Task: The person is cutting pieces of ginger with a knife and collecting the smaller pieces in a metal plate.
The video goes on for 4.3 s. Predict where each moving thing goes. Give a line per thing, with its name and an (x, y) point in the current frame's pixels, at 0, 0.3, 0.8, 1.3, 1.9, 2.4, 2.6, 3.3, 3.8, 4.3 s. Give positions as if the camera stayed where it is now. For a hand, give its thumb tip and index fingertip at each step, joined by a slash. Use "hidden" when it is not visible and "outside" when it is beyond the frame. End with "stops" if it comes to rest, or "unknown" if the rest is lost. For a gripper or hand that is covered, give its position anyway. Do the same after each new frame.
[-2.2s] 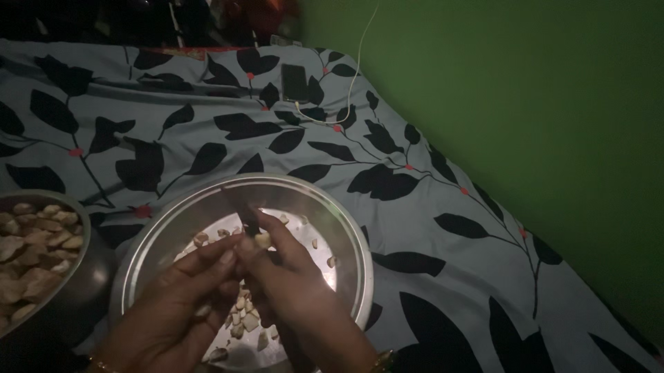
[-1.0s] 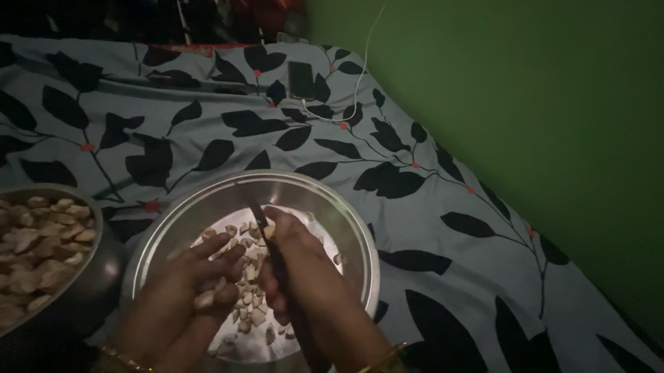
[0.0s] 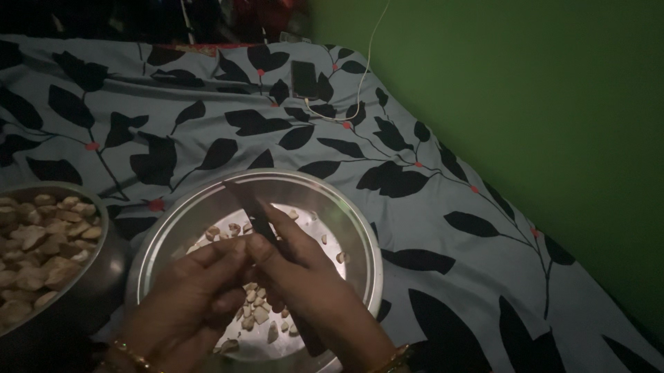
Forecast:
small dark knife: (265, 230) (253, 230) (260, 224) (249, 224) (269, 223) (258, 228) (259, 228) (262, 242) (260, 234) (259, 230)
small ginger piece: (246, 245) (242, 245) (253, 251) (247, 247) (236, 262) (244, 257) (254, 254) (239, 250) stops
left hand: (244, 242)/(256, 248) (239, 233)/(254, 243) (237, 242)/(253, 250) (238, 243)/(254, 250) (230, 248)/(250, 241) (252, 263)/(260, 258) (255, 253)/(270, 260) (229, 255)/(237, 239) (222, 254)/(236, 252) (243, 246)/(255, 242)
right hand: (255, 240)/(252, 208) (247, 247)/(233, 215) (266, 233)/(255, 220) (262, 233)/(241, 223) (273, 234)/(283, 208) (252, 246)/(258, 216) (261, 242)/(260, 215) (278, 235)/(275, 223) (249, 247)/(247, 208) (252, 240)/(252, 216)

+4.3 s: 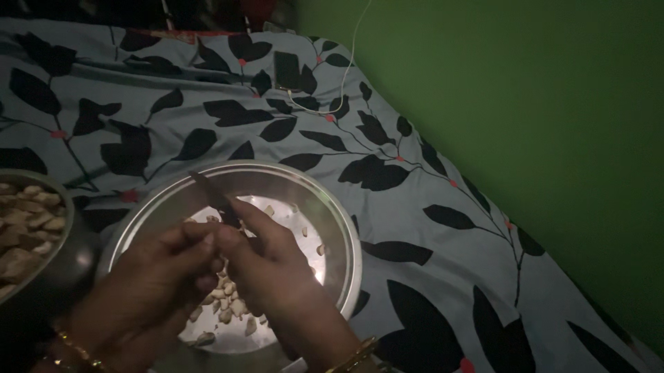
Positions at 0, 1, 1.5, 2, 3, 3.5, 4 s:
small dark knife: (232, 220) (233, 222) (226, 218) (237, 218) (238, 235) (86, 199) outside
left hand: (218, 236)/(231, 232) (206, 230)/(215, 232) (212, 227)/(221, 231) (207, 233)/(223, 231) (198, 227)/(206, 207) (44, 173)/(35, 149) (7, 190)/outside
right hand: (224, 230)/(226, 206) (220, 234)/(227, 196) (224, 232)/(220, 209) (225, 231)/(230, 198) (251, 223)/(250, 216) (71, 210)/(71, 190) outside

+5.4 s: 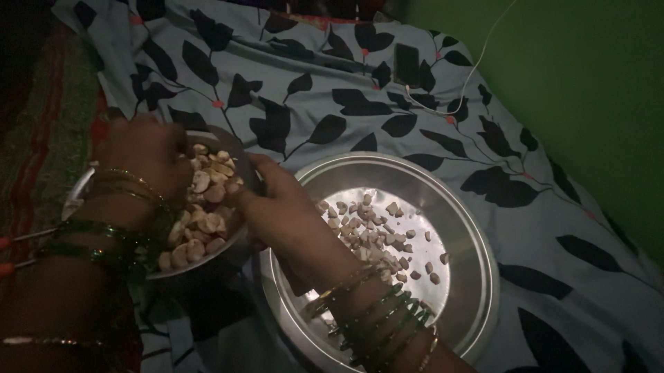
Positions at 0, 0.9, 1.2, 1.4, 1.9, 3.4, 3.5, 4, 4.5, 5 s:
small dark knife: (252, 181) (416, 248) (436, 261) (429, 269) (441, 243) (423, 219) (424, 219) (436, 248) (438, 242) (442, 238)
long pale ginger slice: hidden (367, 231) (387, 245) (384, 248) (377, 286) (396, 295) (391, 295) (397, 240) (394, 241) (387, 225)
left hand: (182, 168)/(182, 153) (360, 217)/(358, 205) (365, 213)/(369, 215) (356, 215)/(356, 211) (391, 232)/(400, 230) (424, 225)/(420, 236) (419, 228)/(410, 235) (373, 219)/(375, 212) (376, 221)/(372, 211) (414, 232)/(409, 234)
right hand: (232, 190)/(238, 166) (396, 244)/(392, 249) (416, 260)/(409, 263) (407, 271)/(412, 250) (433, 243)/(422, 214) (448, 238)/(406, 220) (445, 238)/(403, 227) (423, 254)/(410, 216) (426, 255)/(410, 234) (426, 250)/(426, 217)

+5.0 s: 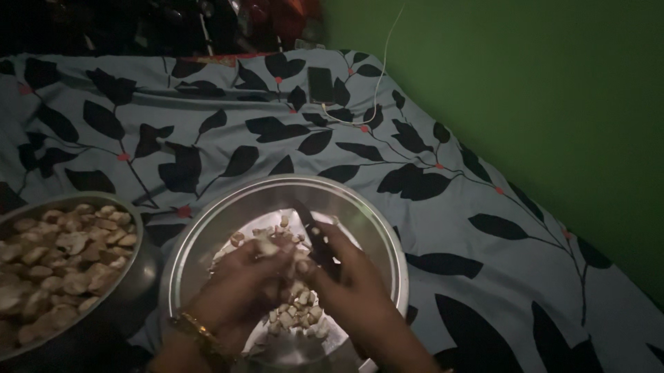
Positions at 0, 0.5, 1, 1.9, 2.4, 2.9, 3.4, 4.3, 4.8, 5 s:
small dark knife: (321, 249) (319, 239) (313, 242) (303, 236) (318, 237) (311, 230) (305, 231) (312, 231) (298, 238) (306, 241)
long pale ginger slice: (268, 248) (275, 259) (269, 253) (274, 256) (290, 250) (280, 253) (277, 250) (281, 249) (274, 255) (276, 252)
left hand: (293, 249)/(296, 251) (293, 248)/(291, 243) (286, 251)/(282, 238) (298, 253)/(292, 248) (284, 245)/(294, 246) (293, 245)/(292, 243) (298, 252)/(291, 239) (291, 241)/(293, 240) (293, 258)/(288, 258) (299, 249)/(289, 246)
right hand: (300, 265)/(309, 231) (314, 248)/(305, 236) (323, 248)/(311, 226) (308, 248)/(295, 228) (306, 245)/(310, 205) (309, 242)/(309, 214) (318, 244)/(297, 226) (316, 241)/(306, 212) (309, 252)/(284, 227) (321, 242)/(290, 232)

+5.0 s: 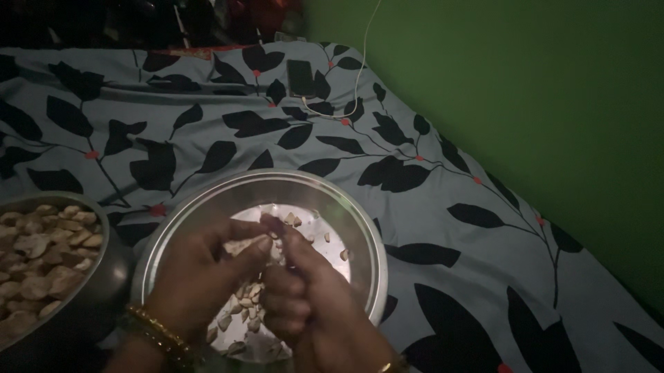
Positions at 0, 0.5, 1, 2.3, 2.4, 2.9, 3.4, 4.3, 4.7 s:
small dark knife: (278, 234) (284, 226) (285, 235) (330, 234) (346, 235) (368, 230) (290, 228) (269, 252) (285, 242)
long pale ginger slice: (248, 247) (263, 244) (269, 248) (315, 241) (333, 251) (347, 246) (263, 241) (247, 279) (267, 267)
tan ginger wedge: hidden (244, 282) (249, 284) (251, 292) (266, 301) (281, 293) (235, 290) (235, 331) (236, 316)
left hand: (272, 243)/(263, 240) (255, 235)/(263, 239) (269, 245)/(274, 236) (325, 219)/(327, 253) (334, 233)/(329, 254) (340, 246)/(330, 256) (249, 253)/(249, 246) (259, 281)/(253, 272) (260, 267)/(263, 256)
right hand: (293, 235)/(263, 225) (280, 240)/(280, 211) (295, 237)/(277, 224) (343, 236)/(328, 254) (366, 250)/(349, 262) (383, 237)/(370, 266) (293, 237)/(282, 226) (275, 264)/(257, 245) (285, 258)/(281, 240)

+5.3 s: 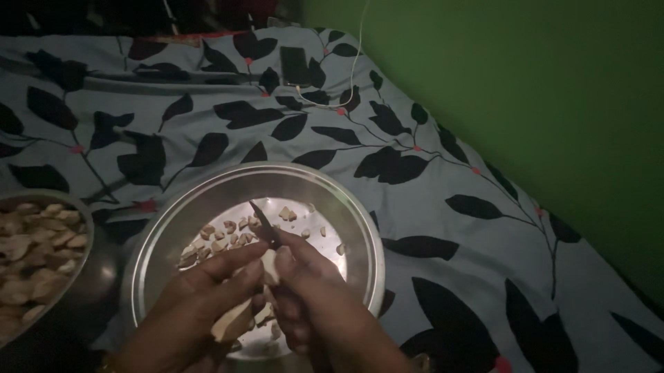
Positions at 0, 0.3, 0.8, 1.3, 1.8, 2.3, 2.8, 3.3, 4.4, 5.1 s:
small dark knife: (274, 239) (282, 240) (278, 244) (281, 238) (277, 244) (271, 252) (291, 268) (272, 248) (271, 238) (260, 249)
long pale ginger slice: (268, 266) (274, 265) (269, 262) (239, 260) (262, 269) (252, 270) (256, 269) (255, 272) (256, 265) (259, 270)
tan ginger wedge: (232, 322) (240, 319) (239, 323) (232, 318) (229, 331) (230, 329) (223, 326) (226, 340) (224, 333) (230, 337)
left hand: (256, 262)/(269, 253) (258, 268)/(263, 258) (258, 268)/(259, 253) (251, 265)/(239, 233) (263, 271)/(272, 253) (260, 271)/(256, 256) (241, 267)/(246, 259) (257, 273)/(270, 268) (250, 269)/(255, 264) (259, 267)/(260, 265)
right hand: (284, 250)/(262, 239) (292, 248)/(271, 234) (272, 262)/(265, 237) (293, 250)/(278, 240) (278, 260)/(265, 237) (277, 246)/(276, 233) (301, 252)/(297, 244) (273, 266)/(261, 248) (280, 258)/(273, 241) (267, 268)/(256, 246)

